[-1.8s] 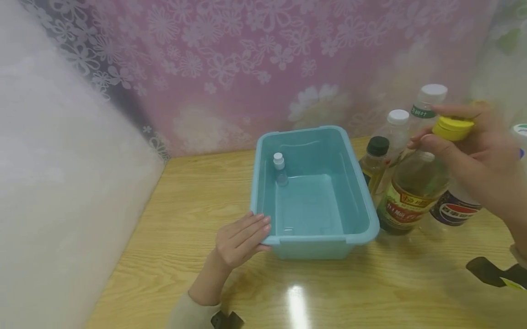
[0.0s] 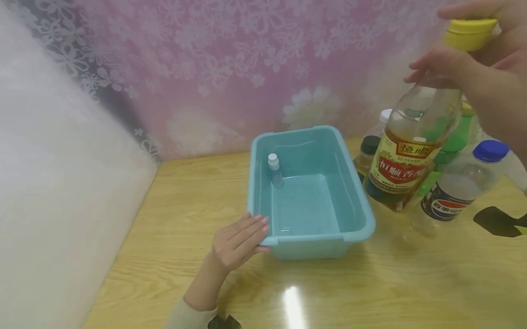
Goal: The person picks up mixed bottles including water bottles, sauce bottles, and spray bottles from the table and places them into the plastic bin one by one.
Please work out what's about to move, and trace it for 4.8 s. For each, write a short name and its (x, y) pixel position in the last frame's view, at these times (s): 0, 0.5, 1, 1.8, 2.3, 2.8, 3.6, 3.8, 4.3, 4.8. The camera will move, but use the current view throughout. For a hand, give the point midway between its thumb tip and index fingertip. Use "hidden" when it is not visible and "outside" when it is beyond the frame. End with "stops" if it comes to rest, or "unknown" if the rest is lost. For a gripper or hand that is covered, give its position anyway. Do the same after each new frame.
vinegar bottle with yellow cap: hidden hidden (345, 122) (309, 138) (302, 149) (295, 157) stops

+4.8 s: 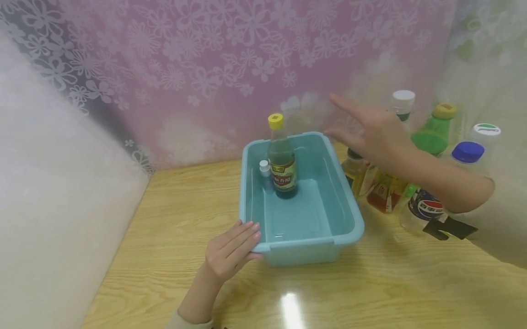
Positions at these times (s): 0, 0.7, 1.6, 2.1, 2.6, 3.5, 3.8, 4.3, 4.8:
olive oil bottle with black cap: (352, 175) (352, 175) (354, 180) (362, 190) (373, 189) (379, 165) (377, 149) (359, 128) (334, 130)
right hand: (333, 116) (350, 135) (352, 153) (359, 161) (372, 157) (380, 126) (384, 109) (371, 81) (340, 85)

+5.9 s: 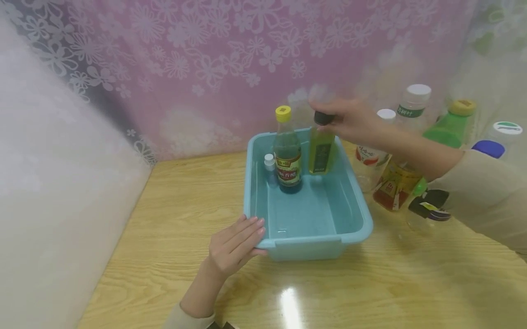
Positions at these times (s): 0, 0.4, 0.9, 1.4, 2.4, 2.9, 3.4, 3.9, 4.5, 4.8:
olive oil bottle with black cap: (321, 148) (317, 156) stops
Pepsi bottle with blue cap: (431, 208) (431, 208) (431, 208) (431, 208) (431, 208) (431, 208) (431, 208) (431, 208) (450, 191) (450, 191)
right hand: (319, 117) (314, 127) (312, 131) (322, 120) (361, 113) (409, 110) (451, 110) (479, 120) (475, 142) (471, 147)

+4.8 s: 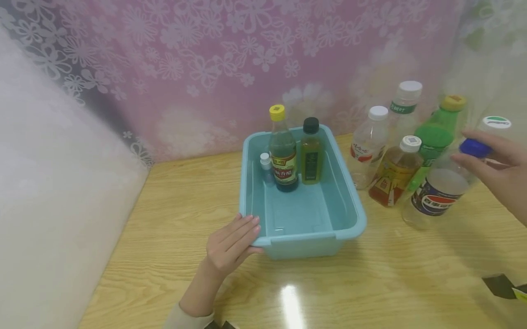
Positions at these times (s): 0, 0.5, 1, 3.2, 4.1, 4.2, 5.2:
Pepsi bottle with blue cap: (441, 186) (431, 193) (414, 192) hidden hidden (265, 137) (267, 169)
right hand: (462, 142) (451, 153) (440, 153) unknown

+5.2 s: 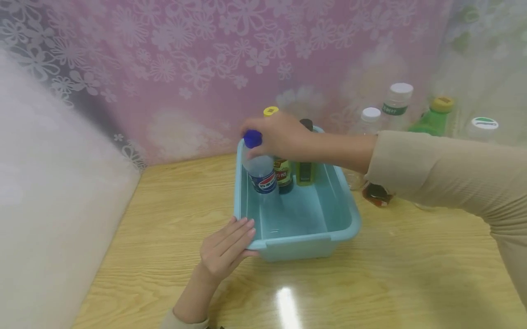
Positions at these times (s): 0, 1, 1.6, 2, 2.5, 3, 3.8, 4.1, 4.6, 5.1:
iced tea bottle with yellow-red label and white cap: (377, 195) (377, 195) (377, 195) (377, 195) (377, 195) (377, 195) (377, 195) (377, 195) (377, 195) (394, 177)
right hand: (249, 147) (254, 151) (264, 146) (280, 142) (302, 139) (330, 141) (383, 135) (399, 132) (402, 132) (396, 146)

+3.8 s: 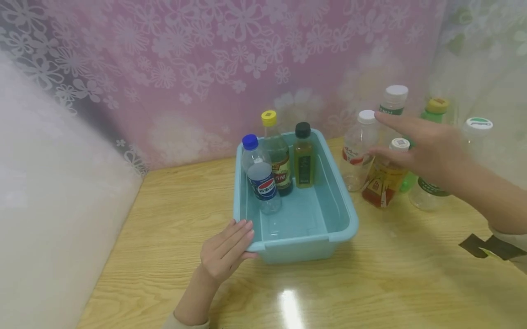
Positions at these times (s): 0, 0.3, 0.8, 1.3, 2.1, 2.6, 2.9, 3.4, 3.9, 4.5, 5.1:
iced tea bottle with yellow-red label and white cap: (385, 177) (385, 177) (385, 177) (385, 176) (381, 184) (383, 183) (389, 181) (393, 172) (394, 159) (390, 143) (362, 138)
right hand: (377, 136) (393, 133) (397, 133) (393, 147) (391, 154) (395, 153) (402, 148) (411, 140) (413, 119) (418, 95) (381, 89)

